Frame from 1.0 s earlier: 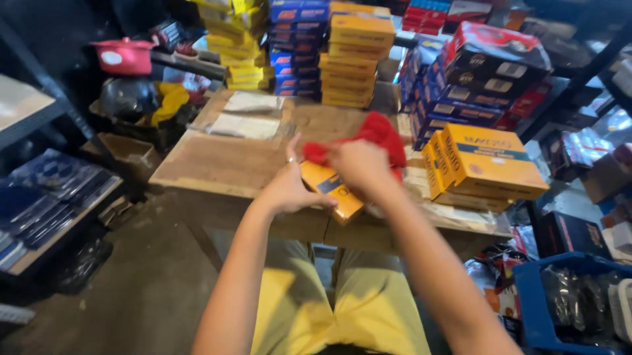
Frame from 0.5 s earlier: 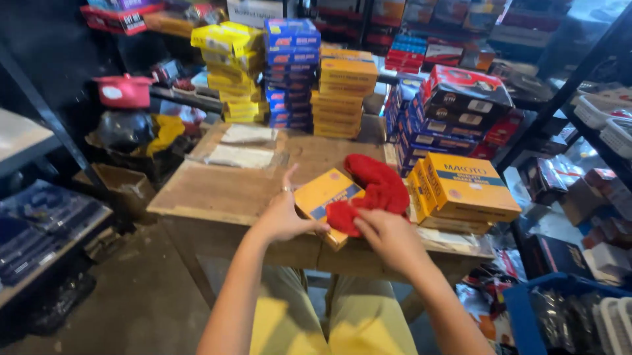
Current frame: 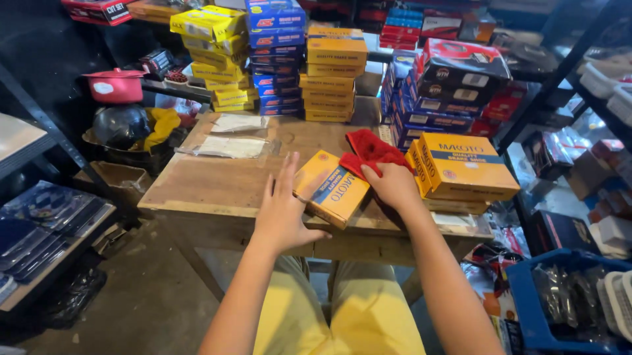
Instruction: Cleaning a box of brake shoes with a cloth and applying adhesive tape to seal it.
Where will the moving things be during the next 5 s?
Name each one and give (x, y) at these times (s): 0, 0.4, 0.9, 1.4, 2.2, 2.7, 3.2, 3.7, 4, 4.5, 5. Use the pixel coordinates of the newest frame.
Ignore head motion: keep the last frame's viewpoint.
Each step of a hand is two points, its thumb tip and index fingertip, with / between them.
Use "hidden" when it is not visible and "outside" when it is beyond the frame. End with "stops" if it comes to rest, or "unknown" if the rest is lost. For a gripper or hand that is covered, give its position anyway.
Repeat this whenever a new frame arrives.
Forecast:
orange Makoto brake shoe box: (331, 188) (335, 191) (329, 195) (328, 196) (327, 129) (282, 162) (281, 169) (300, 156) stops
red cloth: (372, 154) (373, 155) (373, 158) (370, 159) (313, 158) (311, 147) (298, 149) (363, 149) (331, 160) (331, 174) (340, 175)
left hand: (327, 239)/(324, 171) (320, 232)/(326, 183) (313, 222)/(308, 204) (324, 225)/(318, 201) (292, 194)/(282, 182) (291, 184)/(267, 178) (290, 186)/(273, 179) (298, 186)/(275, 180) (295, 188)/(274, 180) stops
right hand: (361, 167)/(370, 172) (365, 169)/(365, 166) (363, 173)/(362, 171) (363, 173)/(361, 172) (306, 175)/(305, 142) (306, 120)/(301, 103) (311, 145)/(300, 124) (362, 117)/(358, 118) (332, 119)/(338, 117) (308, 134)/(326, 134) (316, 131)/(334, 132)

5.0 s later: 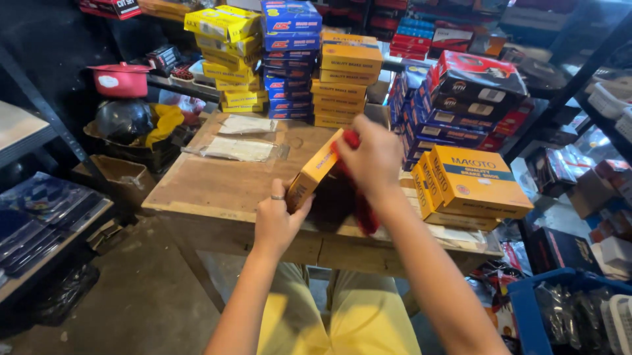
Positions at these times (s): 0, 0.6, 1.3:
red cloth: (359, 187) (360, 190) (343, 186)
right hand: (336, 140)/(355, 142) (338, 139)/(354, 141) (316, 144)/(332, 146)

